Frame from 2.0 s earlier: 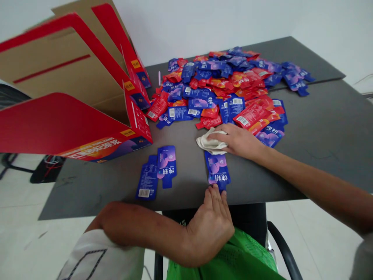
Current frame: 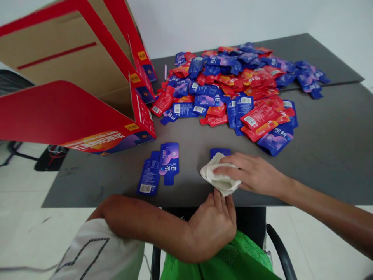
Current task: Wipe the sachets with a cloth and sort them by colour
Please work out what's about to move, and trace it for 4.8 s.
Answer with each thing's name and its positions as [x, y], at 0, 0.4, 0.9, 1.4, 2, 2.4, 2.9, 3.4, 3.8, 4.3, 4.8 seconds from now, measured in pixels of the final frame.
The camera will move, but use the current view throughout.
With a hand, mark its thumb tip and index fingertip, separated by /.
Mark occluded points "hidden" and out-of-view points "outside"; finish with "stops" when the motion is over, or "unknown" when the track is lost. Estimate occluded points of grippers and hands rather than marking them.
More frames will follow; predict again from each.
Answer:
white cloth: [219, 174] [218, 136] [215, 137] [216, 152] [217, 156] [241, 116] [247, 118] [261, 113] [269, 111] [265, 112] [275, 106]
blue sachet: [220, 156] [221, 167] [220, 165] [222, 171] [222, 175] [222, 166] [211, 162] [163, 152] stops
blue sachet: [184, 110] [184, 110] [184, 110] [184, 110] [184, 110] [184, 110] [184, 110] [184, 110] [184, 110] [185, 109] [185, 123]
left hand: [227, 210]/[230, 194] [226, 210]/[231, 194] [226, 210]/[230, 194] [227, 210]/[231, 194] [226, 211]/[230, 194] [226, 197]/[228, 189] [222, 181]/[225, 168] [183, 161]/[190, 157] [192, 119]/[192, 104] [186, 119]/[186, 105] [187, 116]/[178, 119]
right hand: [230, 176]/[218, 169] [225, 139]/[216, 129] [222, 141]/[213, 133] [224, 155]/[213, 146] [225, 160]/[214, 152] [243, 121]/[243, 103] [249, 122]/[250, 105] [260, 117]/[261, 99] [268, 113]/[274, 95] [263, 114]/[268, 97] [273, 106]/[280, 91]

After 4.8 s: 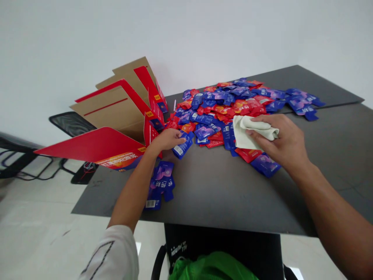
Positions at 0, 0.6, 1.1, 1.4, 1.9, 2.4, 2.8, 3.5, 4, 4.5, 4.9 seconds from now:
white cloth: [252, 132] [251, 133] [243, 139] [239, 144] [219, 195] [216, 161] [212, 172] [217, 166] [218, 164] [217, 162] [214, 170]
blue sachet: [184, 145] [216, 196] [217, 193] [216, 194] [214, 176] [215, 190] [215, 194] stops
left hand: [186, 140]/[178, 143] [217, 193]/[208, 194] [223, 243]/[218, 218] [214, 231]/[221, 218] [218, 225]/[219, 212] [215, 231]/[221, 213] stops
right hand: [249, 133]/[253, 121] [248, 133]/[251, 121] [241, 139]/[243, 127] [237, 143]/[237, 132] [224, 195]/[212, 184] [223, 167]/[212, 157] [220, 173]/[210, 165] [223, 171]/[214, 158] [223, 168]/[213, 157] [223, 165]/[213, 154] [221, 173]/[210, 164]

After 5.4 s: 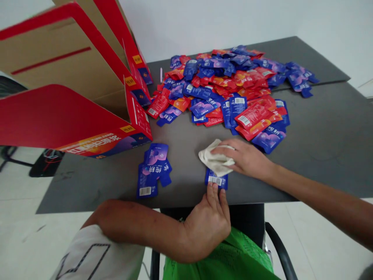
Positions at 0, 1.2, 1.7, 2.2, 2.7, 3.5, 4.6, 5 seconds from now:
white cloth: [216, 158] [218, 137] [214, 150] [214, 165] [213, 180] [215, 157] [241, 121] [246, 118]
blue sachet: [216, 178] [217, 169] [217, 173] [216, 181] [218, 158] [216, 178] [217, 168] [238, 171]
left hand: [220, 208]/[224, 191] [218, 207]/[224, 191] [218, 207]/[224, 191] [220, 208]/[224, 191] [220, 210]/[221, 194] [219, 209]/[225, 191] [224, 163]/[227, 140] [239, 172]/[241, 171]
right hand: [223, 161]/[212, 152] [226, 143]/[217, 133] [222, 153]/[213, 143] [221, 169]/[210, 160] [221, 183]/[208, 175] [221, 160]/[211, 150] [242, 124]/[242, 107] [247, 121]/[247, 105]

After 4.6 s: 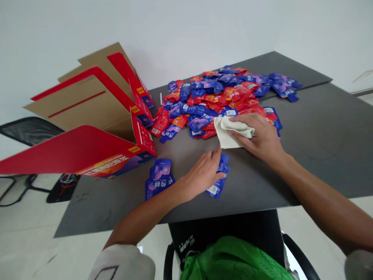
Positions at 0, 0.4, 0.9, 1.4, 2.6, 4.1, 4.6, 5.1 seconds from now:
white cloth: [231, 131] [235, 129] [234, 132] [219, 180] [216, 167] [219, 183] [220, 168] [222, 157]
blue sachet: [219, 177] [236, 178] [225, 171] [221, 161] [223, 183] [222, 161] [224, 185] [223, 178]
left hand: [224, 172]/[224, 149] [236, 179]/[239, 178] [222, 205]/[228, 193] [228, 217]/[232, 200] stops
right hand: [233, 134]/[230, 120] [236, 131]/[234, 117] [234, 134]/[232, 121] [225, 183]/[214, 176] [223, 169]/[211, 160] [229, 185]/[216, 176] [228, 171]/[215, 160] [228, 160]/[218, 148]

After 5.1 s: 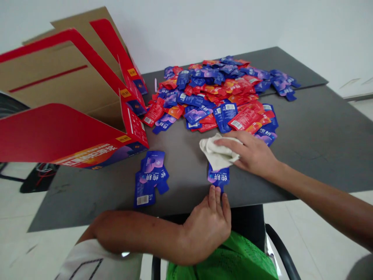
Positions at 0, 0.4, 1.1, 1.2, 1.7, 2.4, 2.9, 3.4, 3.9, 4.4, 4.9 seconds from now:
white cloth: [219, 152] [214, 145] [217, 140] [222, 133] [239, 121] [242, 122] [256, 115] [281, 102] [278, 105] [280, 101] [255, 115]
blue sachet: [219, 173] [218, 169] [218, 167] [218, 168] [219, 161] [162, 165] [160, 169] stops
blue sachet: [196, 115] [196, 115] [196, 115] [196, 115] [196, 115] [196, 115] [196, 115] [202, 112] [195, 116] [222, 170] [217, 173]
left hand: [223, 211]/[226, 195] [222, 211]/[226, 196] [222, 210]/[225, 195] [223, 207]/[225, 194] [240, 198]/[233, 174] [162, 178]/[169, 176] [195, 169]/[193, 168] [203, 117]/[198, 108] [195, 110]/[194, 110] [228, 160]/[222, 162] [226, 205]/[217, 182]
right hand: [224, 155]/[215, 143] [222, 150]/[212, 141] [225, 142]/[215, 133] [226, 136]/[219, 122] [239, 124]/[240, 109] [241, 124]/[242, 111] [253, 116]/[257, 102] [281, 101]/[286, 88] [277, 102]/[281, 90] [276, 102]/[281, 89] [253, 115]/[255, 104]

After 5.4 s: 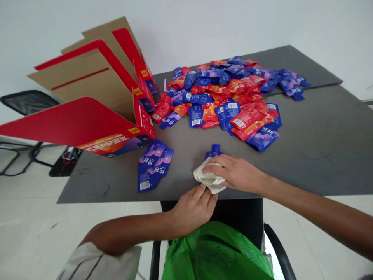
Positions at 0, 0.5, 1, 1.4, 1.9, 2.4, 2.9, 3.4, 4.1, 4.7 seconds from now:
white cloth: [209, 175] [214, 142] [217, 139] [213, 146] [212, 160] [210, 173] [210, 172] [211, 136] [214, 129] [237, 118]
blue sachet: [213, 155] [212, 170] [212, 167] [212, 168] [211, 175] [212, 155] [211, 155] [212, 166] [212, 165] [214, 170]
left hand: [212, 201]/[216, 190] [214, 201]/[217, 188] [217, 200]/[218, 189] [217, 202]/[219, 190] [217, 202]/[218, 190] [216, 202]/[218, 192] [216, 202]/[218, 192] [217, 202]/[219, 190] [215, 199]/[218, 190] [225, 163]/[217, 145]
right hand: [215, 178]/[204, 169] [219, 149]/[210, 135] [222, 143]/[213, 131] [220, 150]/[211, 141] [217, 165]/[208, 156] [217, 177]/[206, 168] [217, 174]/[208, 163] [214, 140]/[210, 128] [215, 131]/[212, 119] [238, 121]/[238, 105]

